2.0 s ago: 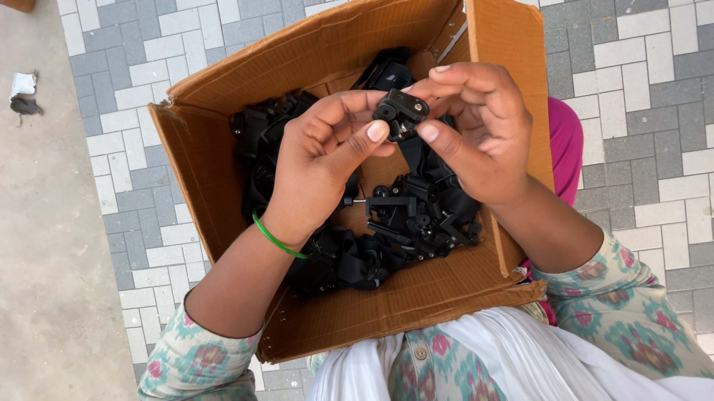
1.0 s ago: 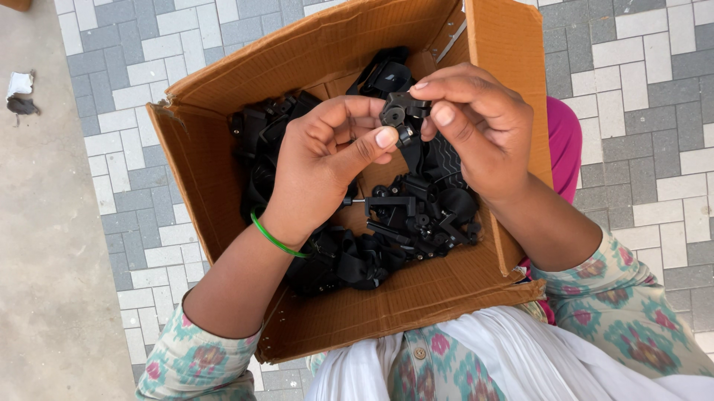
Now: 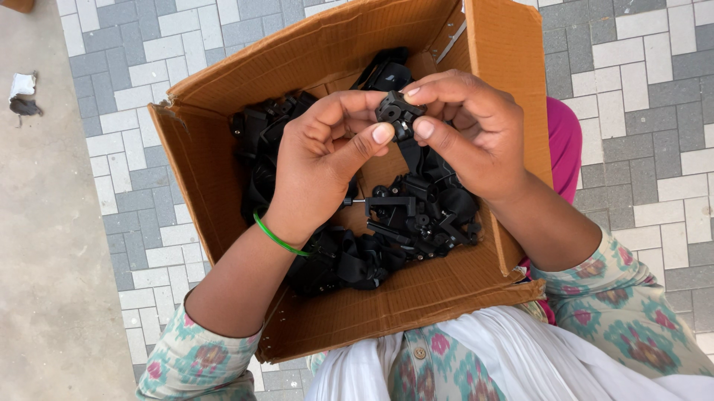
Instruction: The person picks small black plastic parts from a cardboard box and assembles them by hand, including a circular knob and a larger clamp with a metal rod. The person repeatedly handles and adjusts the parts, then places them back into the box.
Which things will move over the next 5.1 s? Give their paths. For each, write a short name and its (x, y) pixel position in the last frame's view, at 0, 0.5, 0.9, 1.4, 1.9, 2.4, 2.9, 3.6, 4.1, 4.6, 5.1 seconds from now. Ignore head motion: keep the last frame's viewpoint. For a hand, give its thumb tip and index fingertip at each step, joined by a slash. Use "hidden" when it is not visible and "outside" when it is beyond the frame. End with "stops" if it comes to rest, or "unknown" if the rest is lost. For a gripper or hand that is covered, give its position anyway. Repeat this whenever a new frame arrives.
small black mount adapter with round knob: (400, 127) (401, 134) (406, 146) (421, 158) (403, 128) (391, 123) (377, 133) (383, 121) (379, 121) (381, 109) (371, 100)
small black pronged mount adapter: (397, 109) (408, 113) (410, 114) (411, 126) (421, 101) (431, 107) (412, 119) (418, 105) (415, 114) (408, 114) (399, 112)
left hand: (388, 129)/(390, 101) (391, 132)/(398, 108) (393, 145)/(400, 124) (413, 159)/(414, 147) (400, 143)/(408, 121) (399, 150)/(395, 101) (396, 149)/(390, 119) (378, 131)/(395, 111) (376, 134)/(386, 112) (388, 131)/(381, 74) (382, 122)/(377, 76)
right hand: (420, 121)/(414, 98) (429, 120)/(441, 94) (436, 115)/(439, 94) (427, 119)/(423, 101) (422, 116)/(428, 88) (429, 117)/(438, 101) (415, 129)/(427, 97) (417, 116)/(430, 90) (411, 127)/(422, 104) (411, 126)/(421, 95) (408, 127)/(407, 97)

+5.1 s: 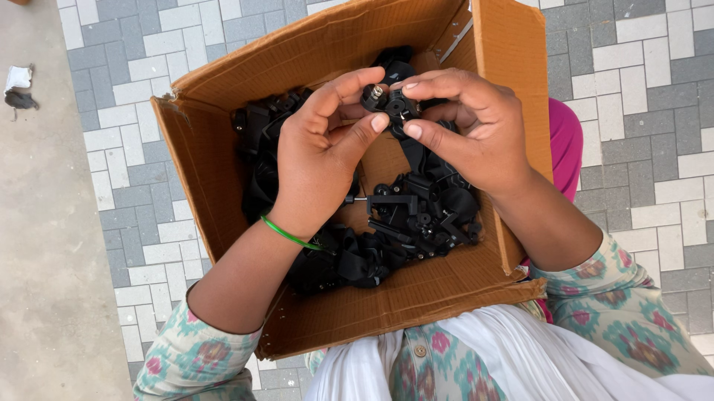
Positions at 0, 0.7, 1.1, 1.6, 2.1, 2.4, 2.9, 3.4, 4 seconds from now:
small black mount adapter with round knob: (375, 97) (381, 98) (379, 98) (393, 108) (397, 121) (402, 123) (405, 120) (408, 119) (400, 122)
small black pronged mount adapter: (403, 109) (405, 110) (403, 111) (410, 121) hidden hidden hidden (417, 153) (421, 127)
left hand: (386, 119)/(381, 72) (389, 122)/(380, 76) (389, 122)/(378, 74) (399, 131)/(396, 84) (400, 143)/(384, 85) (403, 145)/(387, 91) (405, 143)/(391, 94) (411, 143)/(403, 101) (417, 150)/(406, 96)
right hand: (411, 124)/(411, 94) (408, 124)/(418, 94) (412, 124)/(415, 96) (413, 123)/(418, 92) (409, 127)/(406, 119) (410, 126)/(409, 98) (413, 127)/(422, 117) (421, 123)/(435, 108) (435, 108)/(431, 93)

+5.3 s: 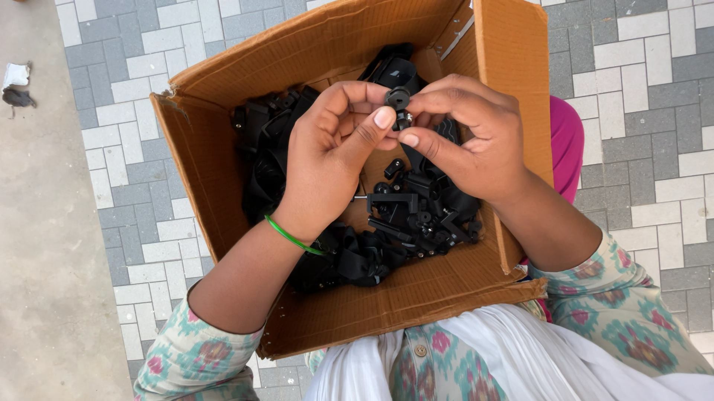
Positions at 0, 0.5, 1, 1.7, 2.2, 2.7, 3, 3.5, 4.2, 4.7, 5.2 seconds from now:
small black mount adapter with round knob: (398, 108) (392, 97) (402, 113) (375, 99) hidden hidden hidden hidden hidden hidden hidden
black phone clamp with protruding screw: (393, 199) (393, 199) (393, 199) (393, 199) (392, 229) (389, 149) (395, 143) (390, 149) (384, 164) stops
black phone clamp body with knob: hidden hidden hidden hidden hidden hidden hidden (416, 191) (407, 132) (410, 114) (408, 113)
left hand: (387, 112)/(391, 98) (380, 107)/(387, 78) (394, 127)/(396, 96) (372, 121)/(361, 95) (380, 152)/(378, 126) (365, 166)/(365, 140) (386, 175)/(379, 148) (397, 232)/(400, 204) (383, 106)/(400, 123) (366, 103)/(381, 76) (376, 103)/(393, 91)
right hand: (404, 133)/(408, 108) (419, 113)/(420, 93) (419, 114)/(421, 108) (393, 137)/(392, 126) (408, 220)/(411, 220) (416, 132)/(396, 119) (425, 131)/(394, 118) (429, 125)/(405, 126) (423, 127)/(417, 104) (409, 138)/(425, 99) (418, 137)/(447, 89)

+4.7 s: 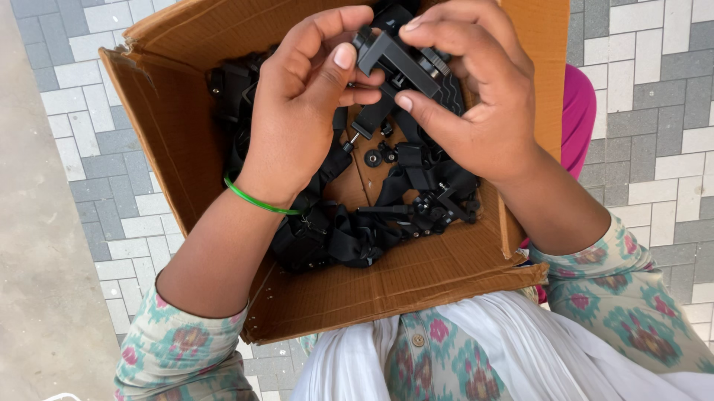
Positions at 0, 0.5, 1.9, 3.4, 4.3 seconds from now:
small black mount adapter with round knob: hidden hidden (391, 89) hidden (356, 37)
black phone clamp body with knob: (397, 61) (396, 61) (431, 76) (361, 57) (311, 40)
black clamp slider with metal rod: (383, 212) (383, 212) (383, 212) (383, 212) (401, 100)
left hand: (345, 48)/(364, 13) (357, 47)/(379, 35) (403, 102)/(403, 80) (342, 42)/(315, 33) (319, 24)/(276, 5)
right hand: (396, 92)/(415, 39) (407, 90)/(442, 27) (404, 94)/(427, 40) (381, 117)/(386, 79) (404, 120)/(436, 78)

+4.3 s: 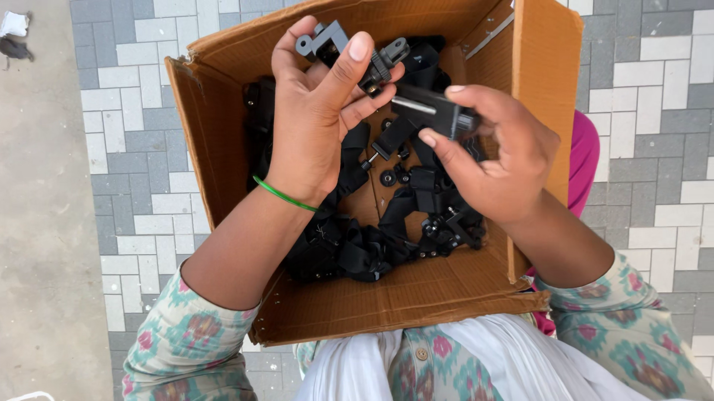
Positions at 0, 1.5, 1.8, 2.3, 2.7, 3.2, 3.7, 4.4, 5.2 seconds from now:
small black mount adapter with round knob: (389, 56) (388, 66) (397, 60) (399, 59) (399, 58) (400, 67) (401, 67) (363, 121) (357, 120)
black phone clamp body with knob: (348, 56) (344, 59) (347, 47) (347, 49) (351, 47) (355, 54) (355, 52) (356, 90) (346, 85)
black clamp slider with metal rod: (433, 113) (404, 128) (411, 119) (412, 124) (417, 124) (412, 134) (407, 136) (379, 164) (373, 163)
left hand: (362, 43)/(317, 23) (369, 50)/(319, 30) (368, 64)/(322, 17) (378, 73)/(325, 24) (383, 78)/(324, 21) (377, 80)/(330, 29) (358, 77)/(337, 13) (288, 60)/(380, 102) (275, 63)/(377, 148)
right hand: (425, 133)/(460, 97) (410, 137)/(444, 127) (420, 136)/(453, 125) (419, 137)/(455, 133) (416, 136)/(450, 126) (411, 147)/(444, 137) (411, 147)/(409, 153) (386, 196)/(365, 186) (383, 175)/(362, 179)

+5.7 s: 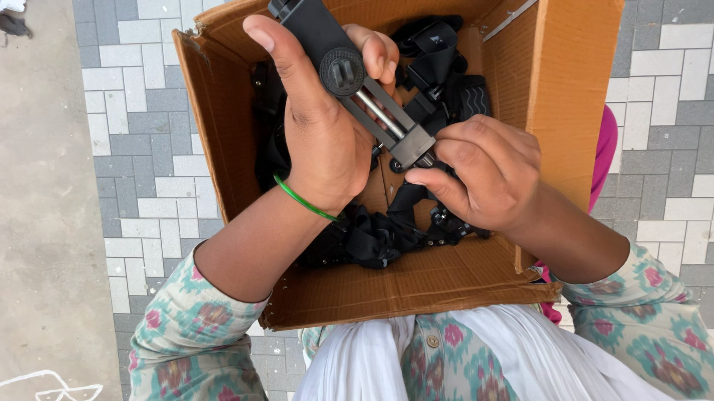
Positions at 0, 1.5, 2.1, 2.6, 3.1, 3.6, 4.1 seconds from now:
small black mount adapter with round knob: (341, 71) (353, 81) (349, 77) (348, 73) stops
black phone clamp body with knob: (321, 39) (336, 47) (333, 44) (332, 41) stops
left hand: (239, 43)/(370, 97) (258, 30)/(380, 106) (253, 35)/(375, 104) (253, 29)/(374, 101) stops
right hand: (400, 177)/(440, 153) (400, 181)/(432, 178) (400, 181)/(423, 182) (401, 181)/(427, 178) (398, 191)/(423, 191) (404, 191)/(422, 193) (408, 180)/(413, 183)

